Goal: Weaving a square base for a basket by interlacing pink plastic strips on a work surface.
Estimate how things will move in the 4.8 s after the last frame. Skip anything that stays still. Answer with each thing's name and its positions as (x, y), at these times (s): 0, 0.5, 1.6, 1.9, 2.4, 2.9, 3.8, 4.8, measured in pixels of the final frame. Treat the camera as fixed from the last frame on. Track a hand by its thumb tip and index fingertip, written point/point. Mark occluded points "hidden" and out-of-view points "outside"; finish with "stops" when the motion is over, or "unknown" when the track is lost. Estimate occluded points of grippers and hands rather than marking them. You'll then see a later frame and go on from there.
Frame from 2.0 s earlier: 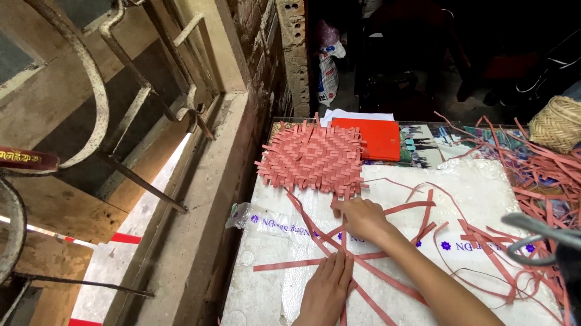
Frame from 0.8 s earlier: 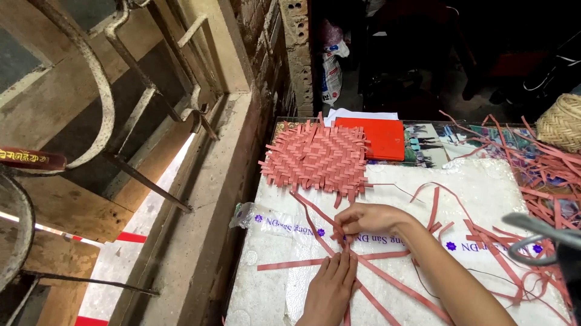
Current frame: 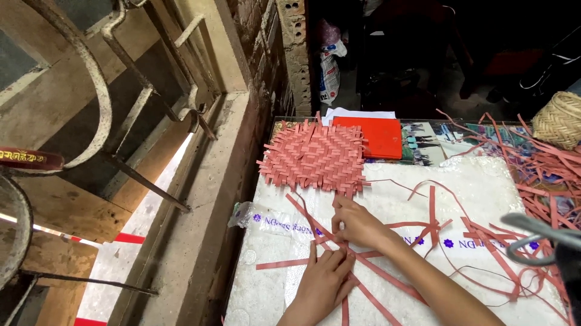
pink plastic strip: (372, 228) (369, 236) (342, 241) stops
right hand: (334, 239)/(339, 239) (379, 229)/(384, 232) (346, 239)/(352, 239) (346, 239)/(352, 240) (347, 242)/(353, 241) (349, 240)/(352, 240) (359, 257)/(346, 243) (438, 271)/(435, 245)

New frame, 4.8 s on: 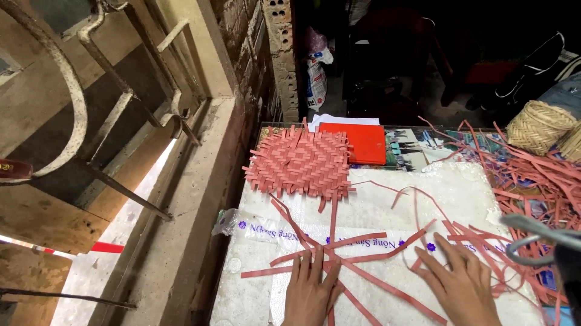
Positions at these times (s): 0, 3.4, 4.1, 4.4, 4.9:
pink plastic strip: hidden (515, 194) (369, 281) (366, 280) (394, 269)
right hand: (421, 276)/(418, 250) (565, 219)/(560, 211) (375, 282)/(370, 290) (359, 296)/(354, 278) (345, 270)/(332, 261)

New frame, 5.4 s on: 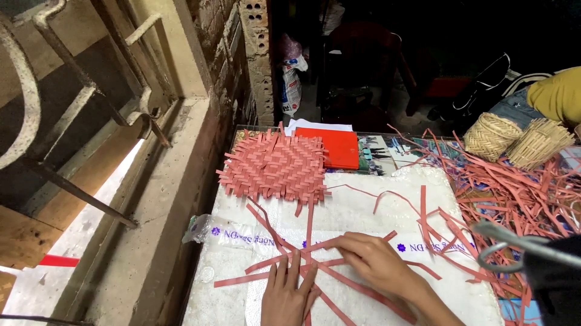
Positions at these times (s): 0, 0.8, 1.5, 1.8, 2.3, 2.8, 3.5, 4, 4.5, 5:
pink plastic strip: (372, 256) (290, 248) (290, 247) (290, 246) (302, 227) (295, 230) (296, 232) (297, 233) (296, 241) (296, 246)
left hand: (320, 287)/(315, 262) (318, 284)/(311, 268) (308, 290)/(312, 266) (308, 287)/(312, 264) (307, 289)/(312, 269) (310, 290)/(311, 268) (313, 295)/(314, 268) (311, 292)/(314, 267) (310, 287)/(315, 268) (319, 289)/(315, 265)
right hand: (341, 249)/(322, 247) (270, 251)/(266, 256) (263, 255)/(261, 260) (280, 253)/(268, 265) (296, 234)/(288, 246) (292, 253)/(288, 258) (296, 232)/(290, 244) (291, 241)/(282, 243) (295, 244)/(301, 248) (298, 236)/(303, 241)

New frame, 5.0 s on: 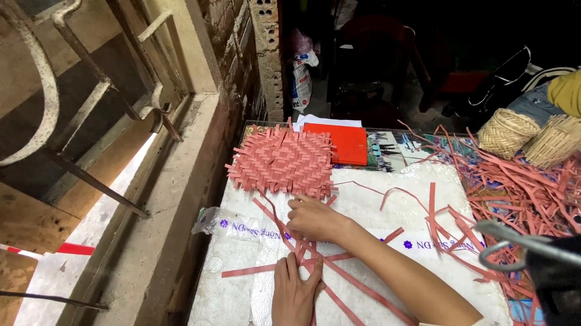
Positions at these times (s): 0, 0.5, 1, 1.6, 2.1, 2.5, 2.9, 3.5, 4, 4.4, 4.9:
pink plastic strip: (300, 248) (302, 245) (302, 242) (307, 241) (308, 239) (309, 238) stops
pink plastic strip: (300, 237) (301, 230) (302, 230) (300, 234) (300, 233) (299, 239) (298, 249) stops
left hand: (323, 280)/(318, 256) (316, 276)/(311, 260) (318, 275)/(317, 256) (324, 276)/(317, 256) (323, 277)/(316, 259) (320, 280)/(319, 259) (285, 261)/(289, 263) (286, 243)/(285, 226) (286, 244)/(281, 247) (285, 255)/(291, 252) (283, 245)/(287, 243)
right hand: (303, 228)/(307, 233) (301, 265)/(296, 257) (294, 260)/(299, 254) (292, 246)/(296, 246) (293, 245)/(291, 243) (295, 245)/(288, 239) (296, 246)/(292, 240) (297, 244)/(293, 239) (298, 243)/(296, 235) (294, 245)/(291, 241) (295, 248)/(286, 241)

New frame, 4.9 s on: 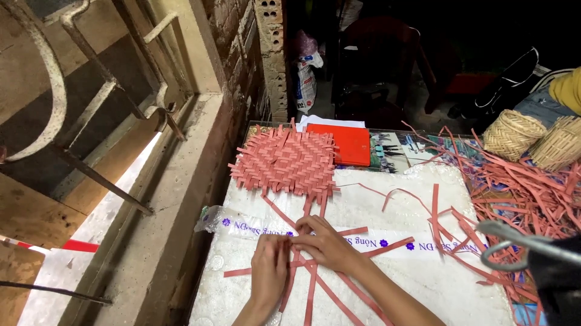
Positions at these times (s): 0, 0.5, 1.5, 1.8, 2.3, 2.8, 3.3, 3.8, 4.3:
left hand: (283, 243)/(287, 241) (299, 265)/(290, 239) (304, 262)/(297, 239) (304, 262)/(297, 241) (304, 262)/(300, 239) (294, 264)/(298, 240) (291, 266)/(299, 241) (290, 268)/(299, 240) (322, 281)/(297, 244)
right hand: (295, 246)/(286, 239) (314, 233)/(302, 229) (323, 245)/(312, 241) (323, 247)/(311, 243) (328, 255)/(319, 240) (337, 265)/(326, 245) (334, 258)/(326, 249) stops

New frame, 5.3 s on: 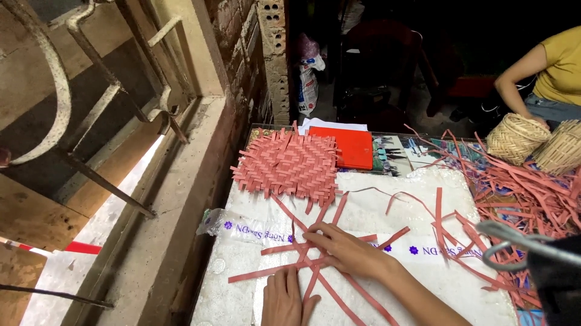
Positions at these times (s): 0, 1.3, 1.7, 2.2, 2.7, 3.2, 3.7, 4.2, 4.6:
left hand: (319, 295)/(296, 267) (306, 272)/(303, 252) (293, 265)/(308, 246) (296, 264)/(307, 248) (324, 277)/(308, 251) (319, 278)/(308, 249) (314, 274)/(308, 247) (310, 277)/(303, 260) (309, 278)/(297, 274)
right hand: (316, 264)/(303, 239) (324, 261)/(314, 237) (325, 263)/(321, 246) (326, 262)/(320, 248) (331, 255)/(319, 246) (331, 247)/(326, 241) (330, 247)/(324, 242) (334, 249)/(310, 232) (328, 246)/(314, 233)

